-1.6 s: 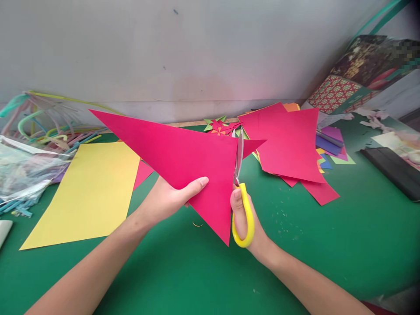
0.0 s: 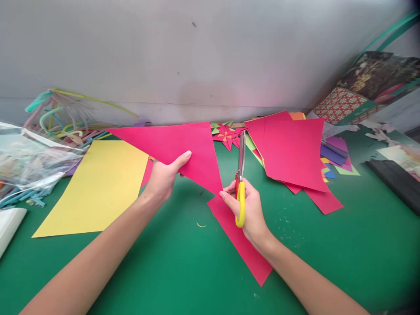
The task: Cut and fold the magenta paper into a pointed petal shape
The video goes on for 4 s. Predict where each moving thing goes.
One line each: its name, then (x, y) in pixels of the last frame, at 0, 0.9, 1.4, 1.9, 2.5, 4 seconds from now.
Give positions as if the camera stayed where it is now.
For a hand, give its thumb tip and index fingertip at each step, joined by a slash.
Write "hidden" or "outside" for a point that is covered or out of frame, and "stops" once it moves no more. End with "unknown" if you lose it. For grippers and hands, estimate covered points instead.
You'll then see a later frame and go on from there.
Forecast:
creased magenta paper square: (184, 149) (184, 151) (178, 145) (199, 157) (258, 153) (222, 187)
scissors with yellow and red handles: (240, 179) (234, 181) (238, 170) (242, 170) stops
magenta paper strip: (241, 241) (241, 241) (241, 241) (241, 241) (248, 228) (146, 153)
left hand: (192, 152)/(184, 143) (198, 159)/(189, 148) (191, 153)/(181, 140) (208, 167)/(204, 153) (228, 214)/(239, 191) (203, 170)/(205, 170)
right hand: (221, 191)/(230, 191) (218, 190)/(228, 192) (230, 178)/(239, 181) (245, 171)/(239, 163) (261, 162)/(263, 161) (237, 174)/(230, 183)

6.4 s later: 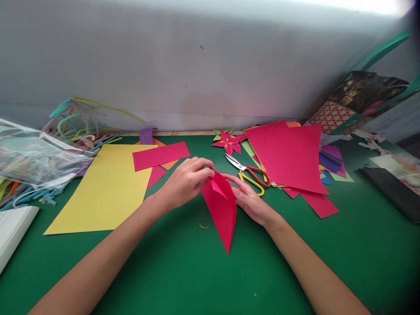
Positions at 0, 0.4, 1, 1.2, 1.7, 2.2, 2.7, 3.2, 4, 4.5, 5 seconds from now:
creased magenta paper square: (221, 206) (224, 199) (219, 174) (218, 175) (214, 180) (215, 178) (203, 195) (205, 193) (209, 191) (204, 187) (207, 185)
left hand: (207, 176)/(213, 179) (201, 176)/(212, 180) (193, 168)/(189, 168) (188, 166)/(189, 170) (199, 173)/(200, 163) (199, 171)/(197, 157) (182, 192)/(183, 177) (204, 239)/(213, 199) (204, 239)/(213, 195) (196, 218)/(208, 206) (198, 208)/(204, 185)
right hand: (232, 185)/(221, 175) (235, 181)/(227, 172) (249, 172)/(249, 171) (248, 172)/(248, 172) (245, 173)/(245, 177) (249, 171)/(246, 169) (209, 230)/(201, 199) (218, 211)/(211, 204) (222, 213)/(214, 209) (216, 222)/(208, 216) (219, 204)/(215, 186)

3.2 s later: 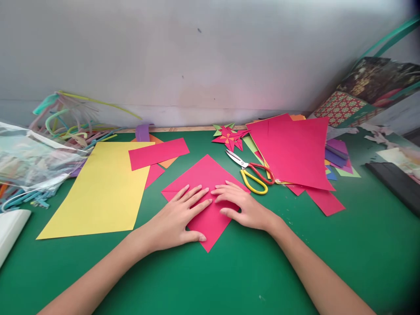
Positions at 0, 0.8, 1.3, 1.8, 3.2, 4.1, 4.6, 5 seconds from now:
creased magenta paper square: (207, 192) (210, 190) (205, 185) (208, 183) stops
left hand: (206, 240)/(215, 198) (206, 241)/(215, 194) (198, 218)/(210, 205) (199, 208)/(205, 184) (205, 219)/(211, 198) (199, 189)/(206, 188) (213, 185)/(209, 185) (213, 186)/(209, 185)
right hand: (221, 211)/(213, 203) (225, 213)/(216, 209) (219, 223)/(211, 216) (222, 204)/(217, 185) (214, 228)/(208, 201) stops

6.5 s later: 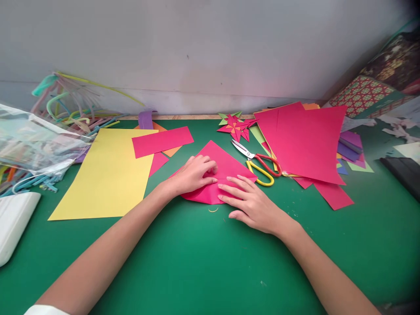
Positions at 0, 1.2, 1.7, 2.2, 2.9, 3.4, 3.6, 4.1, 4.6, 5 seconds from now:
right hand: (228, 214)/(217, 198) (237, 247)/(230, 209) (212, 222)/(211, 192) (202, 246)/(194, 211) (196, 267)/(181, 224) (212, 253)/(204, 203) (222, 267)/(206, 217) unknown

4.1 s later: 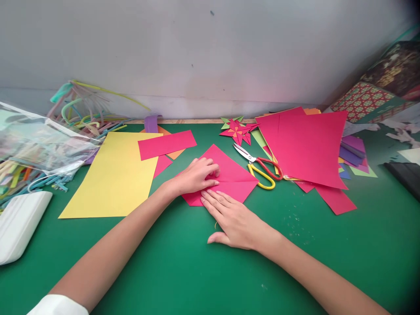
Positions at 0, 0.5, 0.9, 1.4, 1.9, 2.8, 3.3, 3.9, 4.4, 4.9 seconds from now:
left hand: (220, 181)/(215, 178) (220, 181)/(215, 178) (220, 182)/(215, 179) (220, 181)/(215, 179) (220, 182)/(215, 179) (220, 182)/(215, 179) (221, 182)/(215, 178) (210, 189)/(213, 183) (211, 211)/(215, 187) (211, 211)/(215, 186)

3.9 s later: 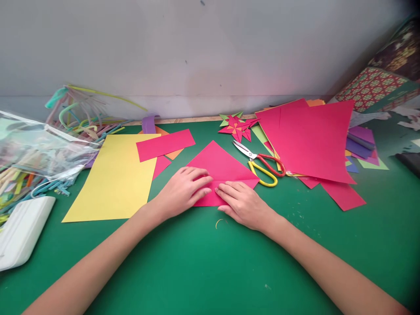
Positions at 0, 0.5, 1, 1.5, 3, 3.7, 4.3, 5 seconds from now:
left hand: (208, 188)/(212, 182) (210, 210)/(215, 186) (211, 211)/(214, 185) (206, 223)/(212, 194) (223, 232)/(223, 204) (230, 239)/(235, 205) (212, 221)/(222, 215) (176, 213)/(188, 206)
right hand: (218, 208)/(213, 192) (219, 204)/(212, 186) (218, 204)/(213, 185) (217, 204)/(214, 184) (224, 193)/(214, 184) (225, 191)/(215, 184) (223, 192)/(213, 184) (223, 195)/(212, 184)

